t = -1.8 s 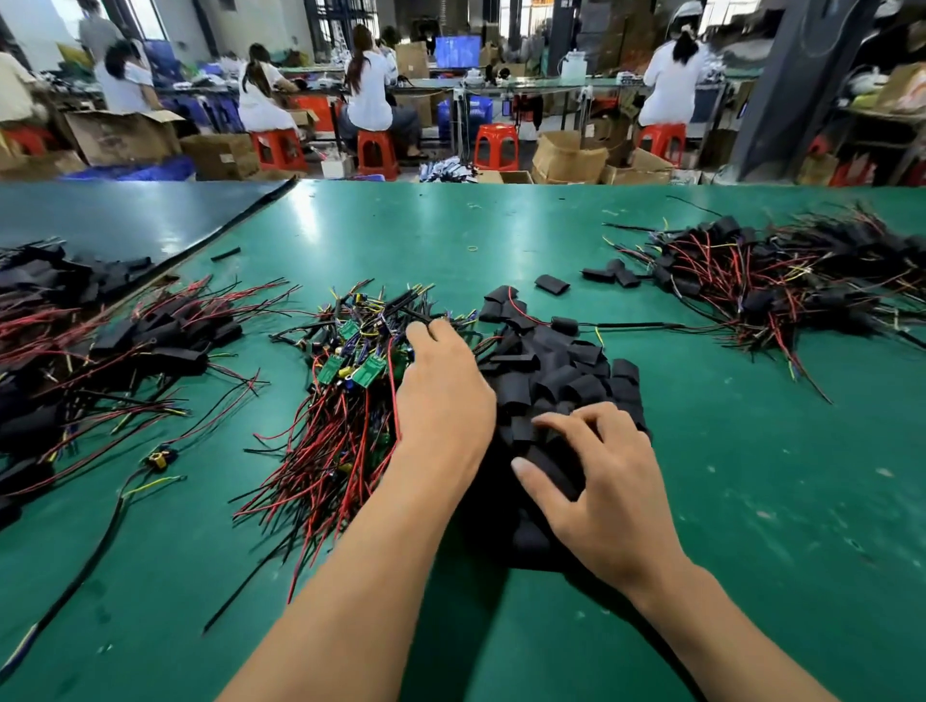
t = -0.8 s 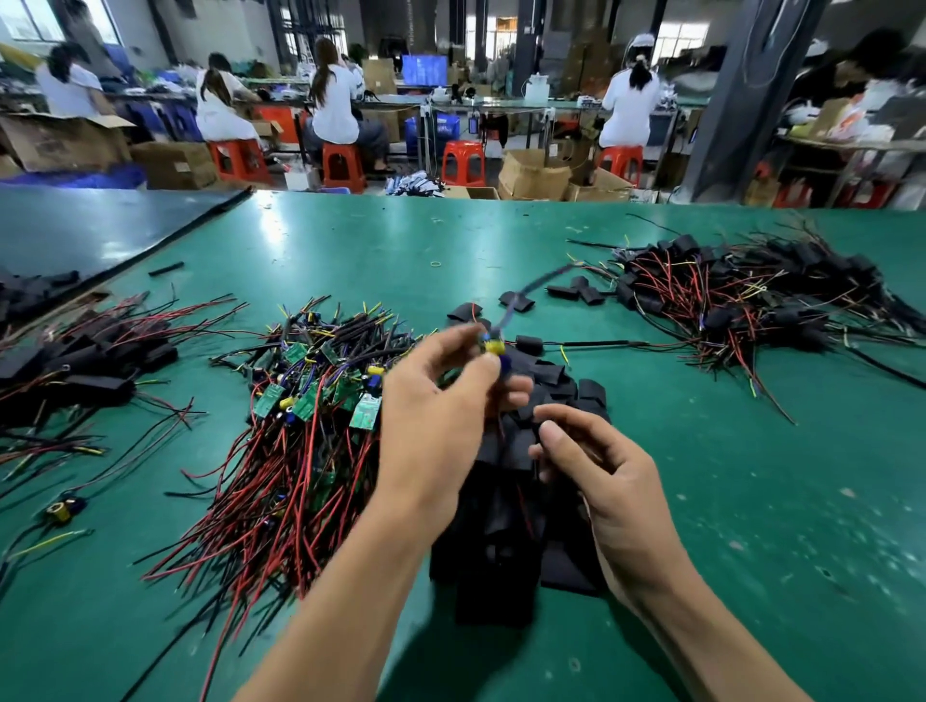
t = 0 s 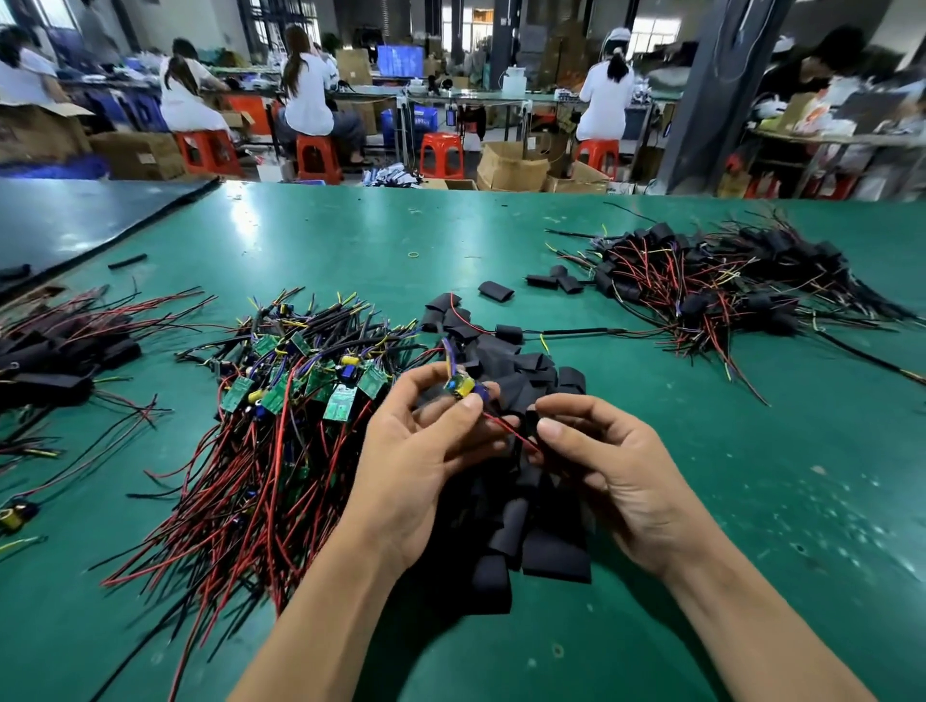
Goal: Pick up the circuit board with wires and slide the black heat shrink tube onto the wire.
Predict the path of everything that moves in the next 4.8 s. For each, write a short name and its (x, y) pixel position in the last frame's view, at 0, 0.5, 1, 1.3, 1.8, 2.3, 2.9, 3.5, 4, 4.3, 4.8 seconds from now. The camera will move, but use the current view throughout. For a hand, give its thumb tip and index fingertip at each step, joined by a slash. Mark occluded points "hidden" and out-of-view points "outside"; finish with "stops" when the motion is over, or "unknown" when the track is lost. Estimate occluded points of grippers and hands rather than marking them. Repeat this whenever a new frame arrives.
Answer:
small green circuit board with wires: (464, 386) (406, 378) (412, 379) (442, 392) (476, 418) (506, 417) (510, 419) (521, 418) (514, 415) (508, 418) (505, 420)
black heat shrink tube: (543, 427) (601, 400) (591, 405) (584, 424) (595, 426) (616, 409) (597, 417) (571, 419) (568, 415) (558, 416) (555, 422)
left hand: (478, 401)/(460, 376) (420, 381)/(391, 376) (426, 383)/(396, 376) (463, 397)/(433, 387) (506, 426)/(471, 416) (506, 420)/(492, 418) (509, 424)/(494, 417) (503, 419)/(503, 410) (501, 416)/(498, 410) (495, 413)/(494, 419) (494, 414)/(503, 417)
right hand: (545, 439)/(535, 411) (604, 402)/(604, 380) (593, 412)/(591, 386) (545, 427)/(564, 394) (574, 412)/(588, 370) (609, 399)/(613, 382) (583, 408)/(576, 389) (563, 409)/(548, 398) (560, 434)/(542, 397) (548, 436)/(531, 405) (537, 439)/(527, 418)

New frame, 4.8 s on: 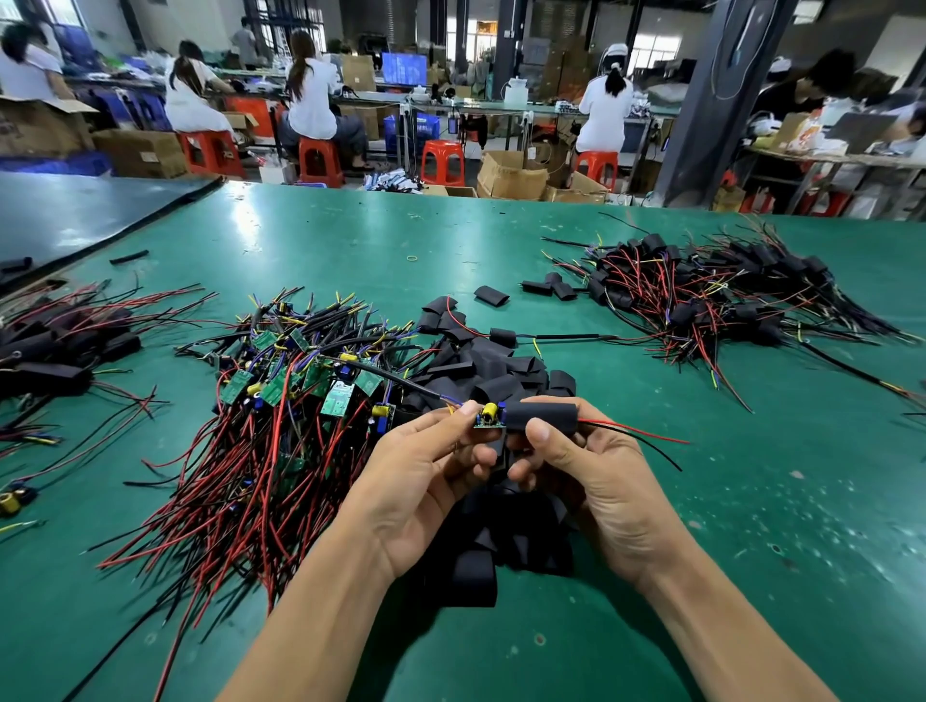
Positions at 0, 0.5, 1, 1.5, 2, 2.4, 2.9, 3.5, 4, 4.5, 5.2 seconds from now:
small green circuit board with wires: (493, 415) (497, 416) (507, 415) (503, 412) (511, 416) (520, 428) (530, 427) (526, 418) (522, 416) (518, 417) (640, 382)
black heat shrink tube: (541, 418) (544, 420) (548, 414) (542, 414) (546, 415) (550, 425) (553, 427) (546, 409) (526, 414) (521, 417) (640, 382)
left hand: (483, 409)/(492, 413) (485, 406)/(479, 424) (504, 420)/(502, 422) (498, 416)/(500, 412) (503, 406)/(487, 436) (516, 420)/(502, 446) (525, 436)/(526, 427) (513, 433)/(508, 412) (499, 433)/(507, 403) (495, 433)/(505, 405) (490, 420)/(495, 409)
right hand: (523, 433)/(515, 415) (530, 435)/(517, 412) (544, 417)/(510, 420) (529, 419)/(508, 409) (532, 405)/(515, 435) (555, 397)/(558, 460) (548, 397)/(524, 432) (536, 424)/(533, 375) (515, 431)/(506, 386) (527, 415)/(512, 400) (639, 371)/(605, 365)

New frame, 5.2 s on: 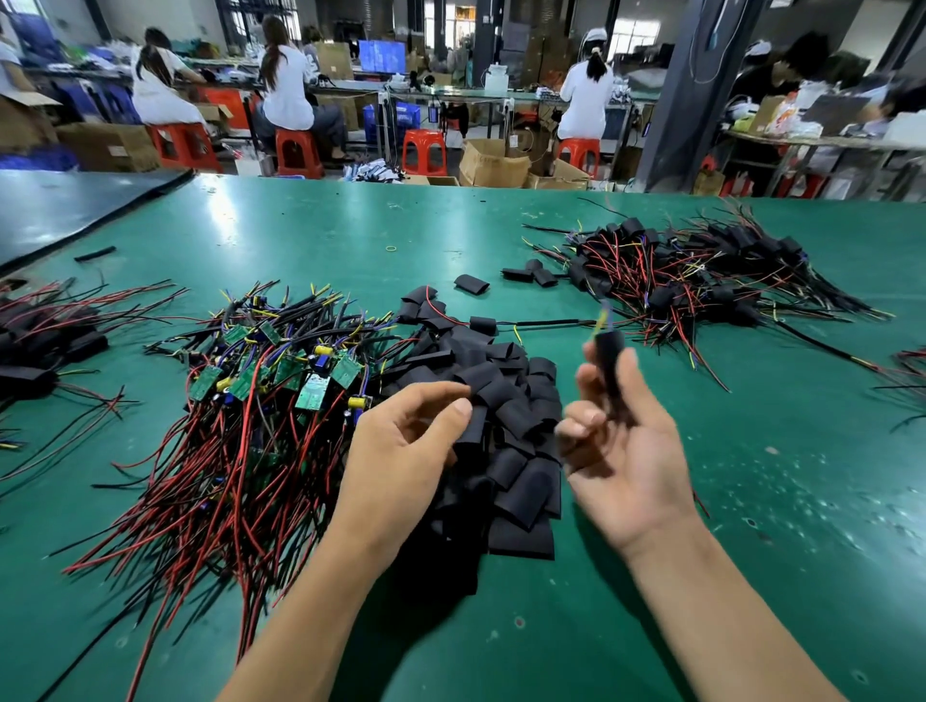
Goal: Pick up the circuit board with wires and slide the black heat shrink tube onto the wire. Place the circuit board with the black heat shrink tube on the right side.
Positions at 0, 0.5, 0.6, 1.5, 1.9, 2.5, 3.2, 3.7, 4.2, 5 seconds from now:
small green circuit board with wires: (611, 362) (637, 421) (632, 423) (615, 428) stops
black heat shrink tube: (611, 362) (637, 421) (632, 423) (615, 428) stops
small green circuit board with wires: hidden hidden hidden hidden (360, 392) (403, 355) (404, 359) (408, 364) (416, 365) (388, 362)
left hand: (466, 408)/(472, 396) (416, 406)/(406, 381) (394, 401)/(370, 363) (353, 385)/(360, 380) (369, 398)/(356, 386) (419, 373)/(428, 377) (449, 401)/(459, 389) (453, 401)/(465, 401) (404, 367)/(428, 361) (380, 359)/(405, 355)
right hand: (614, 353)/(580, 349) (660, 391)/(625, 407) (639, 384)/(603, 399) (504, 430)/(512, 405) (502, 429)/(510, 408) (504, 414)/(512, 395) (489, 436)/(487, 407) (515, 413)/(508, 398) (522, 428)/(521, 398) (363, 334)/(369, 363)

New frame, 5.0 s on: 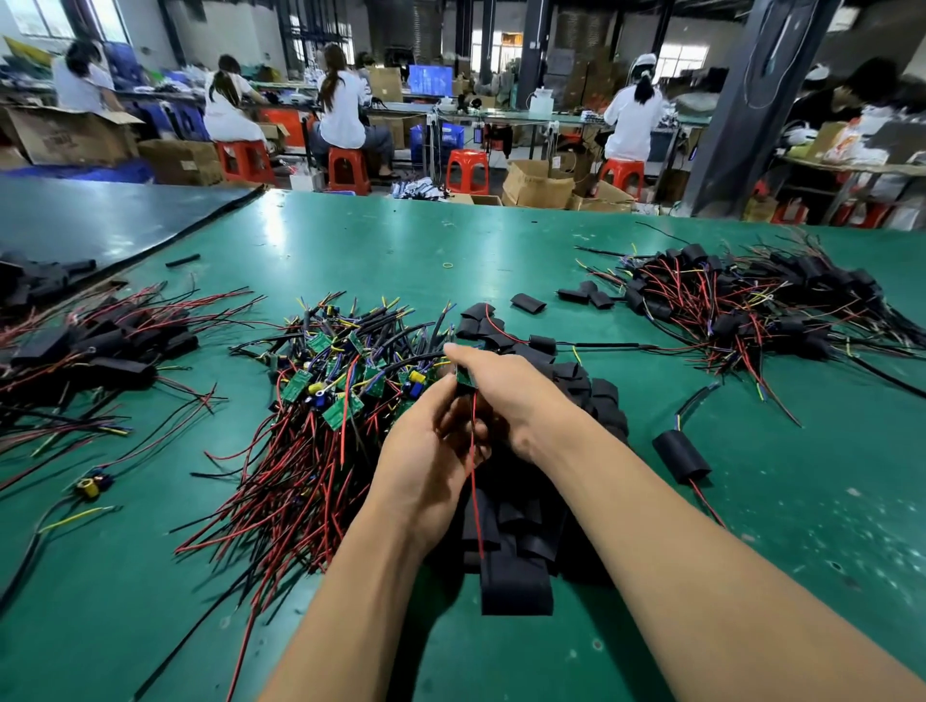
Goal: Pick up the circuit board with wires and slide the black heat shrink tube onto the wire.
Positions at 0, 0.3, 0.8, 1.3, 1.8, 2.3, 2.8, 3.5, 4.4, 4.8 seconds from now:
small green circuit board with wires: (466, 376) (470, 355) (509, 398) (513, 432) (480, 406) (491, 411) (511, 388) (457, 388) (469, 391) (483, 400)
black heat shrink tube: (515, 585) (515, 585) (515, 585) (515, 585) (457, 653) (500, 555) (619, 432) (652, 409) (624, 411) (633, 410)
left hand: (460, 373)/(484, 370) (438, 372)/(432, 343) (480, 378)/(492, 374) (520, 408)/(529, 395) (474, 381)/(480, 379) (486, 381)/(490, 388) (520, 400)/(496, 382) (451, 377)/(449, 386) (468, 382)/(465, 388) (485, 398)/(469, 398)
right hand: (442, 348)/(447, 376) (460, 320)/(453, 330) (499, 347)/(473, 366) (514, 373)/(502, 383) (408, 691)/(441, 604) (458, 565)/(484, 541) (581, 423)/(588, 410) (628, 406)/(641, 390) (600, 422)/(603, 404) (615, 416)/(618, 393)

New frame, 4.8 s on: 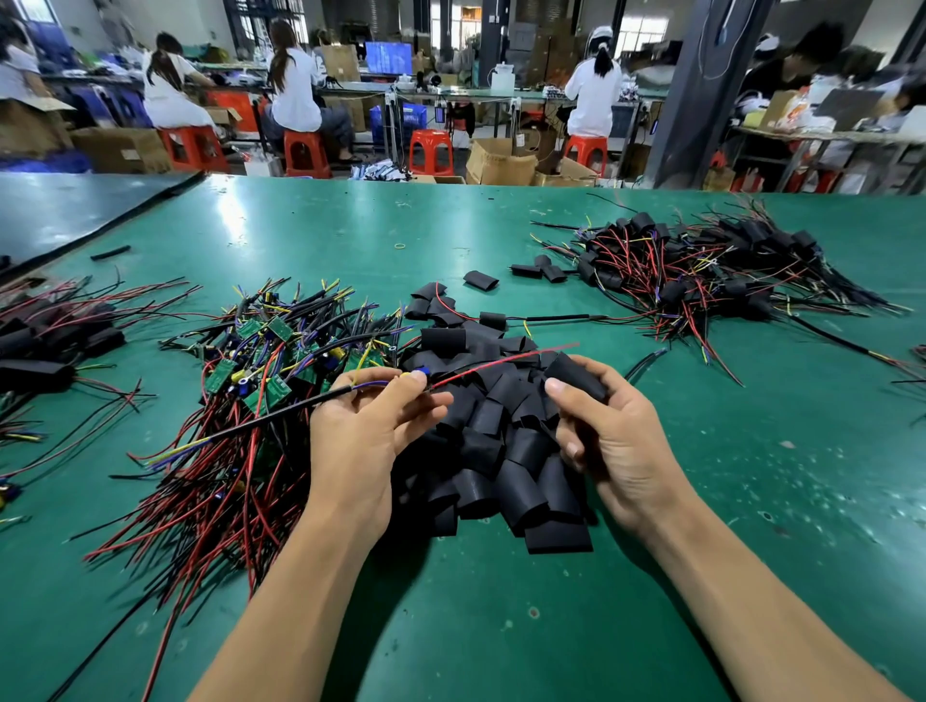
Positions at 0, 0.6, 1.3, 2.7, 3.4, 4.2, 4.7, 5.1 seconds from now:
small green circuit board with wires: (417, 378) (411, 382) (444, 380) (487, 378) (498, 393) (511, 403) (504, 403) (526, 383)
black heat shrink tube: (576, 379) (593, 368) (569, 389) (542, 382) (527, 393) (516, 403) (506, 403) (527, 383)
left hand: (418, 375)/(402, 376) (412, 383)/(398, 376) (444, 382)/(431, 372) (483, 388)/(485, 385) (498, 402)/(498, 394) (485, 404)/(483, 401) (471, 400)/(469, 392) (471, 390)/(465, 390)
right hand: (549, 385)/(556, 363) (583, 381)/(581, 356) (541, 397)/(538, 364) (534, 387)/(504, 378) (513, 398)/(492, 393) (502, 417)/(485, 391) (522, 387)/(487, 404) (546, 375)/(520, 382)

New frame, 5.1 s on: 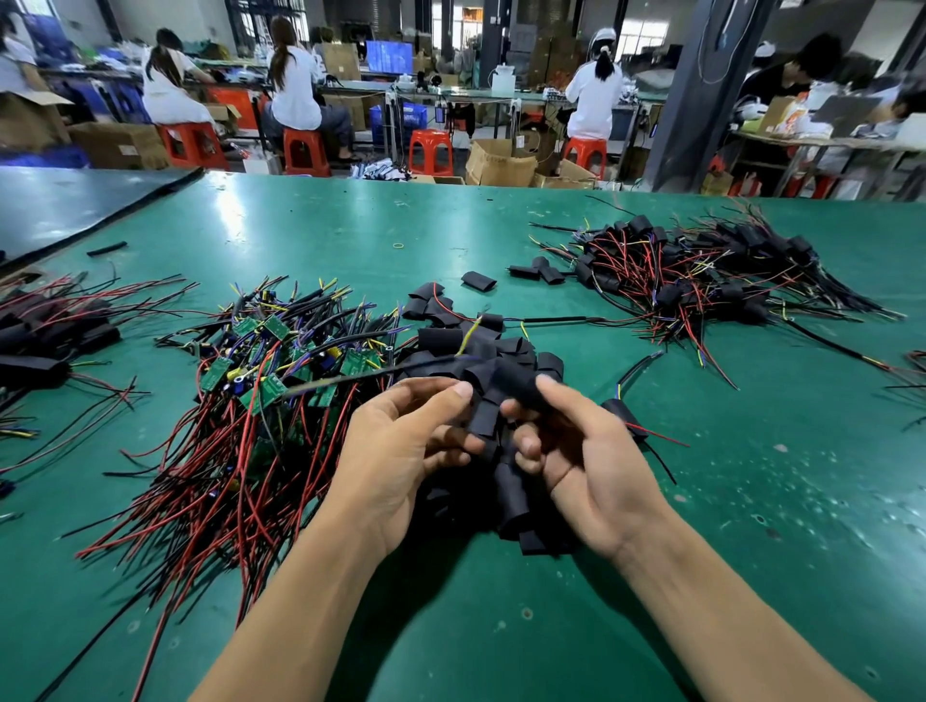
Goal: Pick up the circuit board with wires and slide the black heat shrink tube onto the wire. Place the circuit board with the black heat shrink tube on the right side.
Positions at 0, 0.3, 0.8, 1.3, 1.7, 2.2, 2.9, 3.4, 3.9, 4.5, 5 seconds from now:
small green circuit board with wires: (521, 384) (634, 392) (636, 405) stops
black heat shrink tube: (522, 384) (634, 392) (636, 405) stops
small green circuit board with wires: hidden hidden hidden hidden hidden (383, 375) (384, 376) (377, 359) (461, 359) (513, 357) (500, 421)
left hand: (467, 390)/(461, 391) (399, 392)/(402, 382) (382, 389)/(343, 350) (387, 393)/(381, 359) (406, 394)/(402, 370) (396, 406)/(395, 379) (397, 404)/(389, 356) (380, 387)/(376, 341) (466, 393)/(483, 373) (479, 392)/(488, 385) (501, 398)/(512, 413)
right hand: (541, 376)/(516, 383) (642, 392)/(611, 390) (556, 375)/(544, 393) (598, 377)/(607, 358) (650, 400)/(636, 395) (607, 388)/(610, 363) (584, 387)/(573, 372) (581, 386)/(568, 372) (505, 398)/(498, 371) (536, 398)/(518, 366) (532, 394)/(534, 425)

